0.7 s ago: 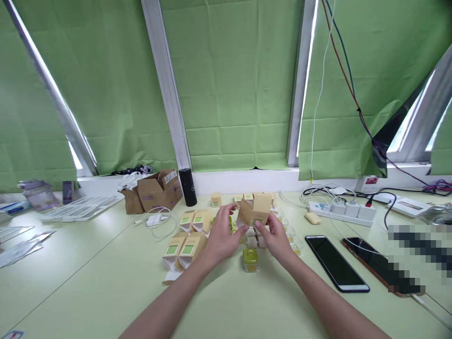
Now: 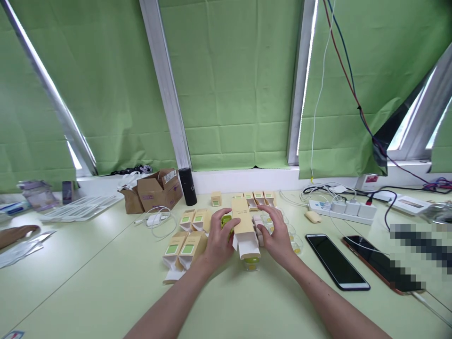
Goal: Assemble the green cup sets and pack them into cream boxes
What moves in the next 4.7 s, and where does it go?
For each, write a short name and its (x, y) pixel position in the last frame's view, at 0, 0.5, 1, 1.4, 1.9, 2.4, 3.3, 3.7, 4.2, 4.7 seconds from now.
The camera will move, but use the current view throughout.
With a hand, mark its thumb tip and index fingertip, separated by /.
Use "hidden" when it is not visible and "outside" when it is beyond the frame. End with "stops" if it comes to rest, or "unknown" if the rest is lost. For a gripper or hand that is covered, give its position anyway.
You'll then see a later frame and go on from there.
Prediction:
cream box with green label: (244, 227) (230, 212) (237, 218) (241, 219) (244, 217) (245, 218) (241, 218) (242, 219) (246, 217) (247, 218)
left hand: (239, 233)/(239, 221) (235, 224)/(229, 213) (234, 218)/(223, 207) (236, 217)/(228, 210) (233, 222)/(230, 208) (241, 231)/(242, 217) (237, 225)/(237, 214) (239, 226)/(238, 215) (243, 234)/(242, 211) (252, 242)/(243, 210)
right hand: (262, 224)/(258, 207) (260, 223)/(258, 209) (255, 227)/(250, 212) (253, 230)/(244, 217) (254, 225)/(247, 217) (254, 225)/(248, 216) (251, 230)/(246, 218) (251, 227)/(248, 217) (254, 222)/(253, 214) (255, 222)/(253, 215)

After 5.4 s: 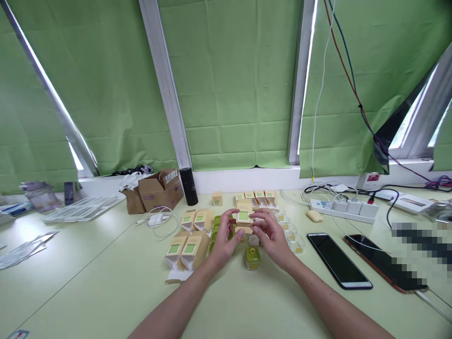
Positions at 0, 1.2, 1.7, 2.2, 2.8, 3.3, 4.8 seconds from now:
cream box with green label: (244, 218) (243, 217) (244, 217) (244, 216) (244, 216) (243, 212) (239, 237)
clear cup with green lid: (252, 258) (252, 258) (252, 258) (252, 258) (252, 258) (252, 258) (261, 255)
right hand: (254, 226)/(250, 219) (250, 230)/(248, 221) (251, 229)/(250, 220) (251, 228)/(250, 221) (252, 227)/(250, 223) (249, 231)/(246, 221) (266, 264)/(260, 253)

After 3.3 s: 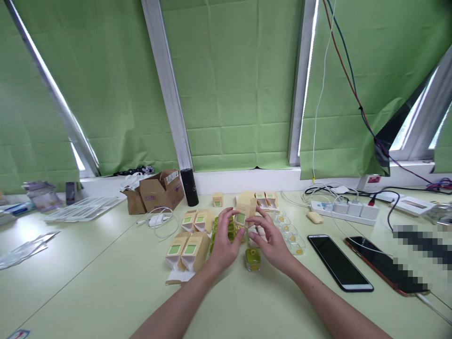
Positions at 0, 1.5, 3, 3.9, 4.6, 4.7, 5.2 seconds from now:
cream box with green label: (244, 213) (239, 238) (246, 256) (249, 257) (250, 259) stops
clear cup with green lid: (252, 259) (262, 257) (263, 257) (258, 227) (254, 235) (253, 236) (252, 243)
left hand: (244, 228)/(239, 214) (238, 246)/(236, 230) (237, 242)/(239, 231) (236, 248)/(241, 231) stops
right hand: (250, 232)/(246, 223) (267, 265)/(261, 254) (268, 265)/(262, 254) (265, 234)/(260, 219) (260, 239)/(253, 227) (259, 241)/(253, 229) (256, 249)/(252, 236)

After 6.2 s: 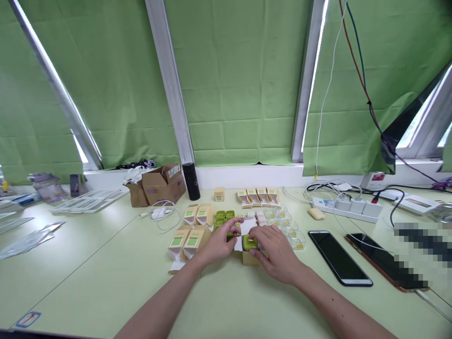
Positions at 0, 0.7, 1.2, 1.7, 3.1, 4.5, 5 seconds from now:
left hand: (237, 241)/(245, 222) (237, 240)/(245, 223) (238, 239)/(244, 223) (237, 238)/(242, 223) (245, 240)/(244, 222) stops
right hand: (254, 247)/(251, 245) (255, 242)/(253, 247) (265, 231)/(259, 231) (267, 232)/(261, 225) (263, 236)/(262, 226) (255, 240)/(257, 229) (254, 242)/(256, 227)

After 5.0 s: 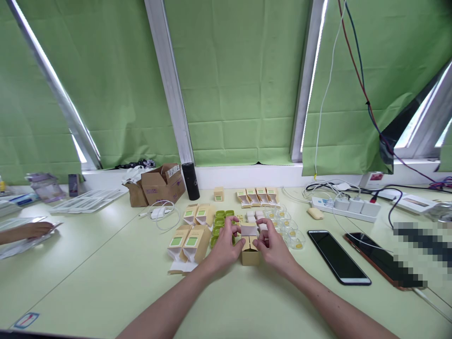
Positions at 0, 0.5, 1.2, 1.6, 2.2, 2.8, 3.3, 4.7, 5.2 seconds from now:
left hand: (245, 240)/(240, 224) (243, 240)/(243, 236) (243, 239)/(245, 238) (241, 245)/(243, 245) (241, 249)/(242, 251) (240, 251)/(241, 254) (241, 253)/(240, 257) (236, 237)/(244, 236) (235, 239)/(239, 246)
right hand: (254, 241)/(256, 227) (254, 241)/(255, 227) (258, 244)/(255, 240) (258, 247)/(257, 247) (260, 251)/(258, 252) (261, 252)/(260, 255) (261, 254)/(261, 258) (261, 255)/(257, 248) (267, 249)/(259, 243)

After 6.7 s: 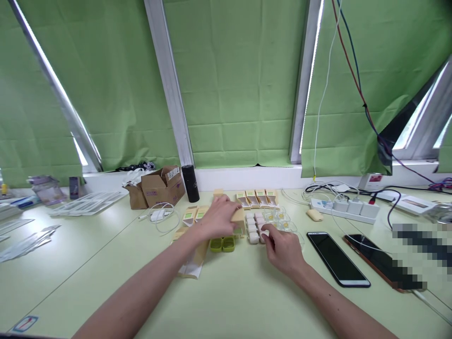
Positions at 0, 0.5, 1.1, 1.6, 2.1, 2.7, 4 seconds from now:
cream box with green label: (237, 219) (217, 194) (218, 199) stops
green square lid: (228, 244) (228, 244) (228, 244) (228, 244) (228, 244) (228, 244) (241, 240)
left hand: (236, 225)/(241, 210) (215, 197)/(220, 188) (217, 203)/(221, 195) unknown
right hand: (267, 235)/(263, 232) (262, 241)/(259, 244) (262, 245)/(257, 247) (262, 245)/(257, 247) (261, 246)/(256, 246) (259, 248)/(251, 244) (255, 250)/(249, 239)

